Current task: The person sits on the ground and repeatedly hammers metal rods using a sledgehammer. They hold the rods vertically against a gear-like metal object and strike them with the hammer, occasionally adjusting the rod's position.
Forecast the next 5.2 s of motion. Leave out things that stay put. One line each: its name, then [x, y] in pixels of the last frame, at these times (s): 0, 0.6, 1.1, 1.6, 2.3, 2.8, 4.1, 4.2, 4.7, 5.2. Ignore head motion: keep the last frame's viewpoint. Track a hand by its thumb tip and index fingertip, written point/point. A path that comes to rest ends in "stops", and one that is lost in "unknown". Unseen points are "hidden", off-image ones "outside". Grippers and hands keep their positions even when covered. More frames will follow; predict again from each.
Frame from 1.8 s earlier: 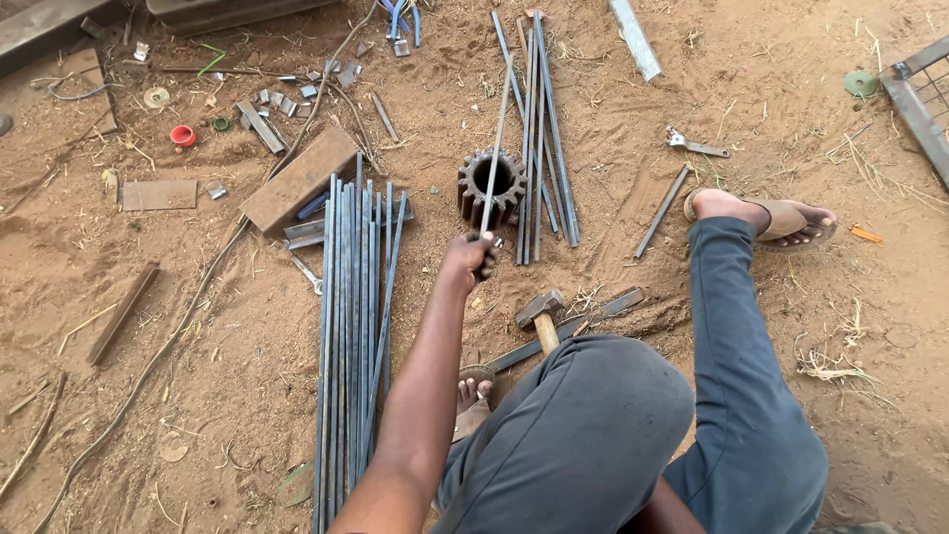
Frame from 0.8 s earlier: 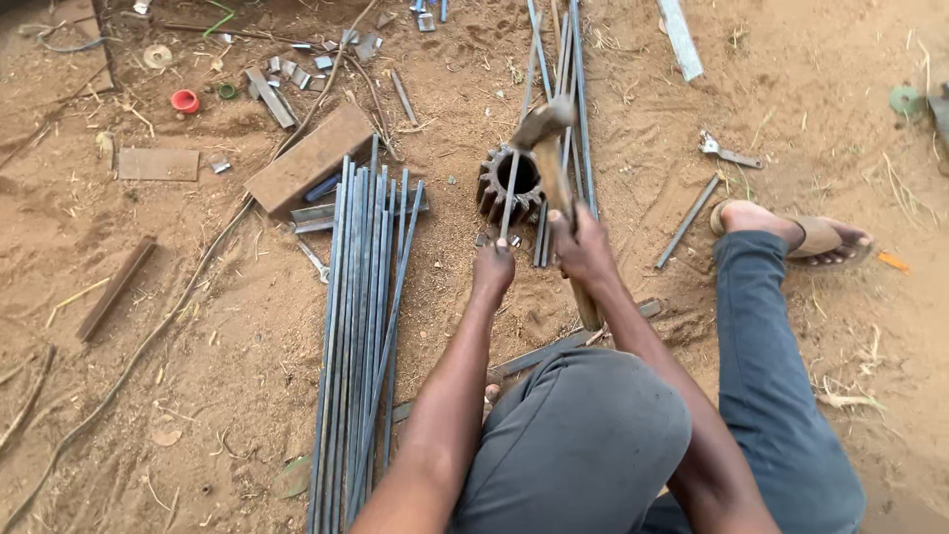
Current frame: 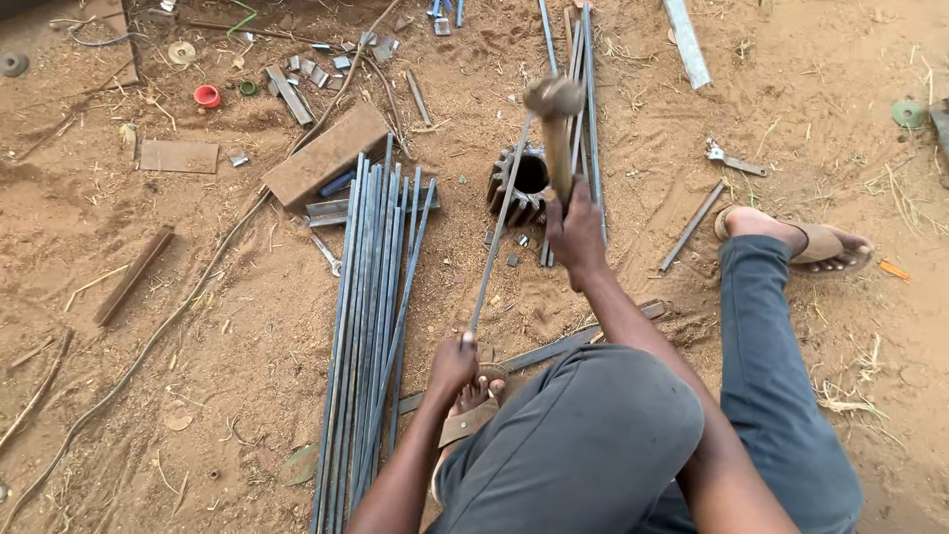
sledgehammer with wooden handle: [559, 160] [569, 316] [557, 319] [559, 311] [564, 183] [568, 173] [573, 309] [572, 310] [568, 316] [571, 275]
thin square metal rod: [500, 230] [520, 197] [530, 138] [520, 158] [528, 176] [521, 204] [526, 178] [540, 171] [550, 148] [523, 162]
left hand: [469, 339]/[473, 355] [523, 263]/[531, 273] [522, 158]/[542, 160] [525, 244]/[533, 250] [511, 282]/[517, 288] [501, 309]/[508, 319] [522, 216]/[538, 227] [531, 194]/[551, 205] [544, 165]/[573, 171] [510, 242]/[518, 249]
right hand: [547, 191]/[562, 183] [596, 283]/[605, 284] [567, 327]/[575, 330] [558, 336]/[560, 341] [556, 203]/[561, 206] [558, 193]/[564, 206] [571, 339]/[580, 344] [569, 338]/[577, 345] [566, 344]/[569, 350] [581, 303]/[578, 307]

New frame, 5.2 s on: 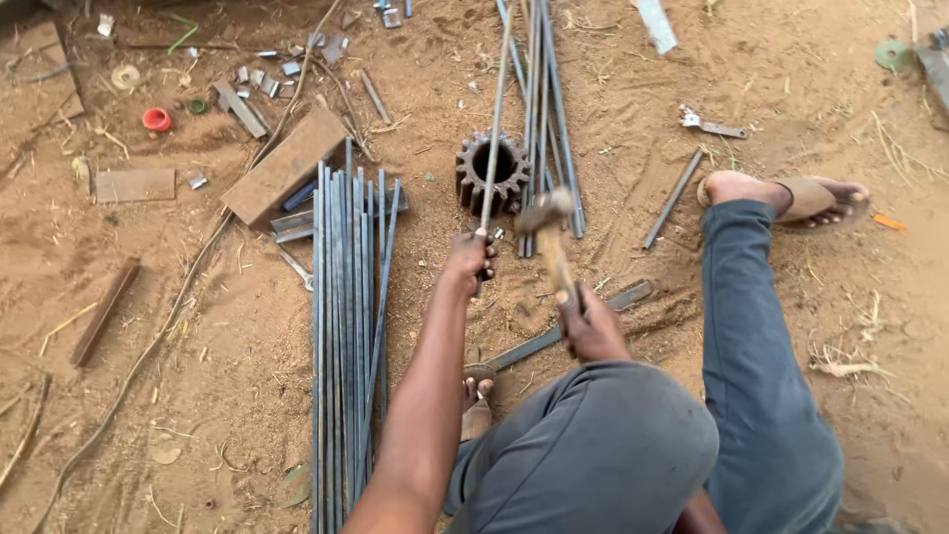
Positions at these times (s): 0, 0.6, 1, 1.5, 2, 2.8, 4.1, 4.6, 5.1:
sledgehammer with wooden handle: [556, 260] [514, 160] [532, 207] [575, 293] [566, 292] [567, 288] [575, 271] [569, 290] [573, 284]
thin square metal rod: [494, 145] [488, 145] [491, 131] [502, 133] [508, 92] [499, 137] [496, 154] [522, 111] [505, 157]
left hand: [486, 232]/[496, 239] [485, 215]/[494, 226] [487, 220]/[498, 226] [501, 170]/[518, 177] [503, 111]/[526, 118] [494, 222]/[507, 226] [497, 218]/[511, 227] [523, 130]/[546, 141] [504, 239]/[515, 245]
right hand: [563, 295]/[561, 298] [518, 188]/[523, 187] [532, 224]/[535, 234] [576, 325]/[575, 326] [561, 326]/[565, 331] [564, 316]/[566, 325] [575, 310]/[571, 313] [565, 321]/[564, 327] [572, 314]/[568, 320]

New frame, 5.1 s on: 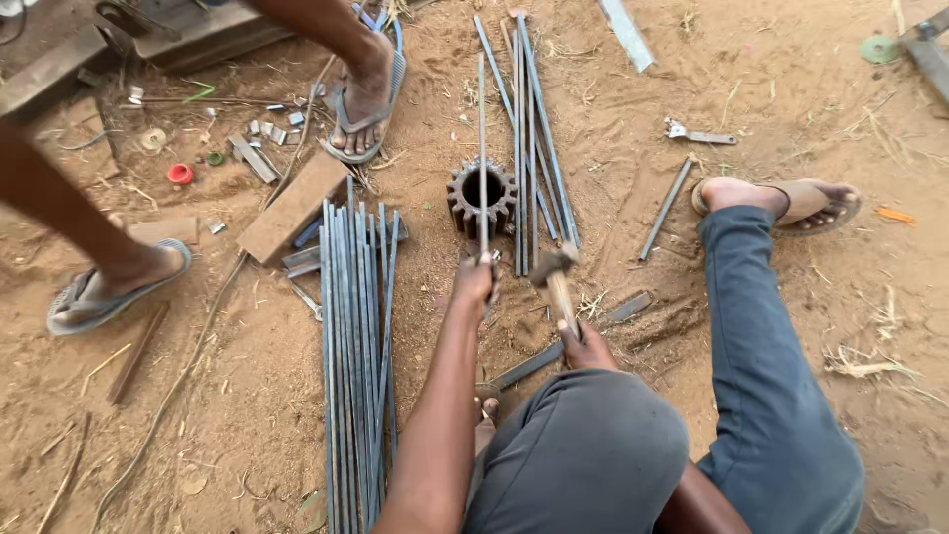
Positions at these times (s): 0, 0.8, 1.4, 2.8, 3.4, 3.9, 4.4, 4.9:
sledgehammer with wooden handle: [562, 294] [509, 169] [569, 320] [579, 332] [582, 348] [560, 363] [566, 364] [568, 361]
thin square metal rod: [483, 178] [461, 268] [403, 303] [417, 260] stops
thin square metal rod: hidden hidden hidden [528, 239] [472, 197] [454, 175] [479, 187] [470, 187]
left hand: [490, 255]/[501, 260] [446, 394]/[455, 413] [409, 403]/[412, 419] [506, 290]/[513, 298] [475, 220]/[488, 227] [453, 187]/[476, 184] [465, 178]/[487, 184] [451, 179]/[482, 188]
right hand: [562, 324]/[561, 330] [503, 199]/[510, 204] [579, 334]/[581, 345] [576, 364]/[572, 366] [575, 355]/[585, 356] [554, 379]/[573, 382] [552, 371]/[575, 373] [559, 375]/[580, 382]

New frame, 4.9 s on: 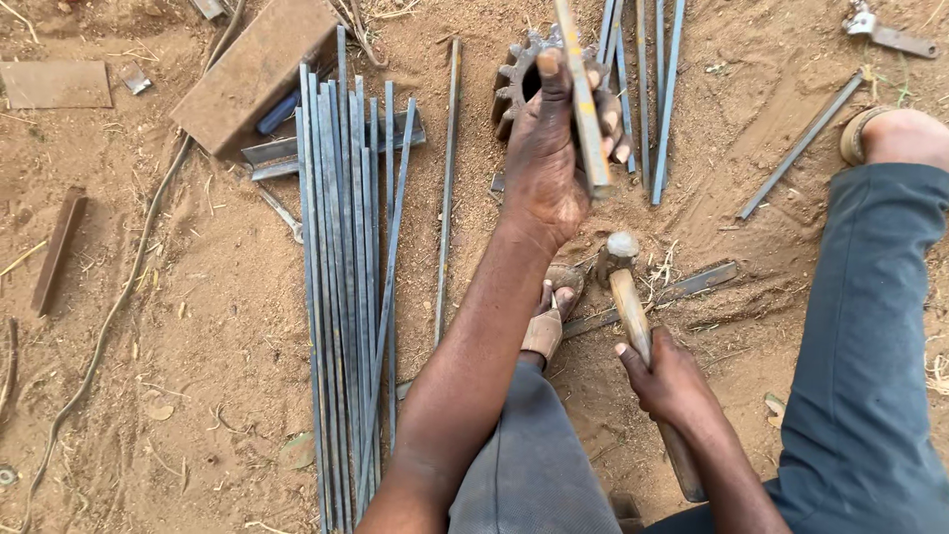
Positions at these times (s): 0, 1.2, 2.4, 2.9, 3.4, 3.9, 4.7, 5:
sledgehammer with wooden handle: [636, 329] [651, 329] [720, 122] [599, 117] [598, 168] [641, 153] [641, 161] [684, 136]
thin square metal rod: [580, 92] [564, 97] [534, 163] [516, 164] [555, 111] [563, 78] [545, 119] [533, 156]
left hand: [547, 73]/[598, 90] [548, 209]/[552, 213] [481, 333]/[479, 337] [477, 314]/[478, 314] [551, 92]/[583, 93] [541, 17]/[577, 35] [556, 176]/[557, 183] [505, 287]/[511, 306]
right hand: [622, 349]/[644, 355] [634, 355]/[645, 355] [682, 163]/[687, 158] [591, 156]/[602, 164] [585, 187]/[596, 193] [621, 194]/[631, 193] [622, 198]/[631, 202] [664, 193]/[667, 195]

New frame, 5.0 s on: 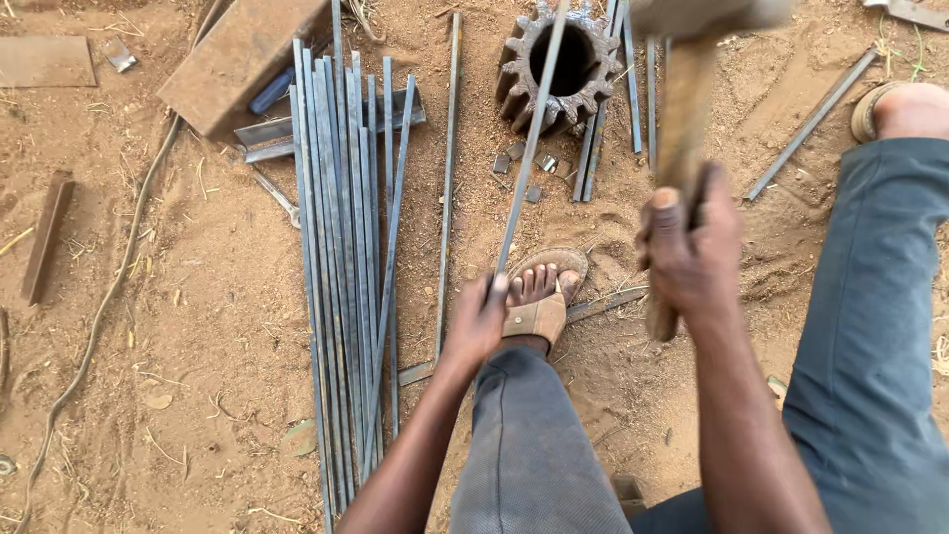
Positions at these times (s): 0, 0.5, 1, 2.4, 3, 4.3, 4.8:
sledgehammer with wooden handle: [682, 126] [613, 105] [616, 82] [631, 153] [634, 150] [653, 84] [653, 141]
thin square metal rod: [531, 145] [527, 175] [521, 174] outside outside outside outside
left hand: [501, 276]/[506, 295] [473, 331]/[475, 335] [467, 333]/[467, 337] outside [593, 40]/[604, 68] [543, 134]/[552, 150] [562, 89]/[593, 109]
right hand: [661, 183]/[664, 185] [606, 137]/[617, 148] [603, 118]/[615, 123] [615, 180]/[632, 186] [618, 178]/[635, 179] [618, 140]/[631, 140] [636, 167]/[643, 165]

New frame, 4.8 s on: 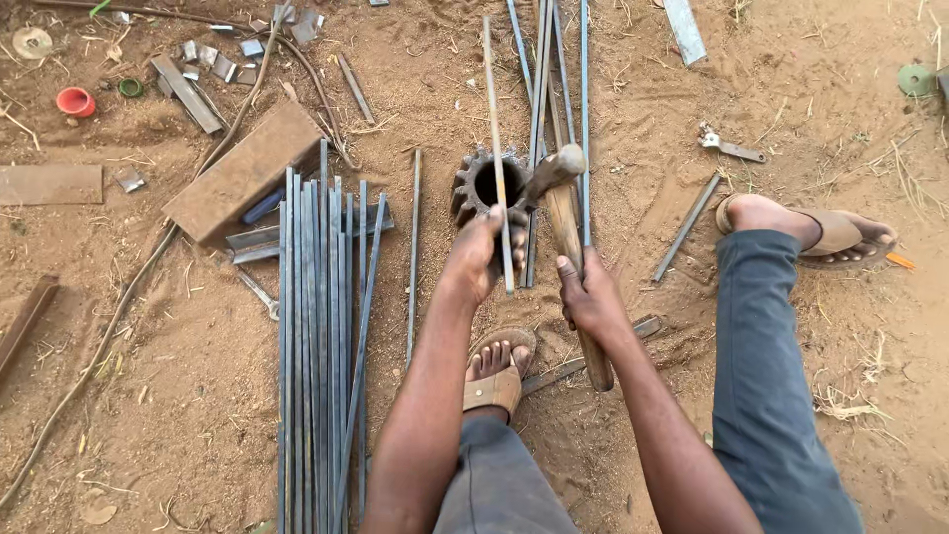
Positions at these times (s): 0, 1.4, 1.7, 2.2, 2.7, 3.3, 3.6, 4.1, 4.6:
sledgehammer with wooden handle: [568, 245] [558, 246] [567, 251] [594, 169] [575, 182] [589, 288] [601, 340] [582, 336] [583, 338]
thin square metal rod: [497, 151] [495, 135] [486, 154] [472, 236] [486, 234] [467, 210] [456, 184] [326, 47] [482, 117]
left hand: [500, 212]/[522, 224] [507, 193]/[517, 206] [473, 293]/[471, 289] [441, 378]/[440, 384] [455, 379]/[453, 384] [441, 351]/[445, 359] [455, 266]/[455, 264] [364, 123]/[375, 138] [471, 146]/[473, 100]
right hand: [559, 263]/[564, 262] [549, 264]/[559, 271] [558, 270]/[560, 279] [573, 220]/[576, 211] [572, 216]/[567, 214] [585, 306]/[577, 308] [593, 355]/[591, 356] [574, 350]/[583, 352] [580, 357]/[589, 345]

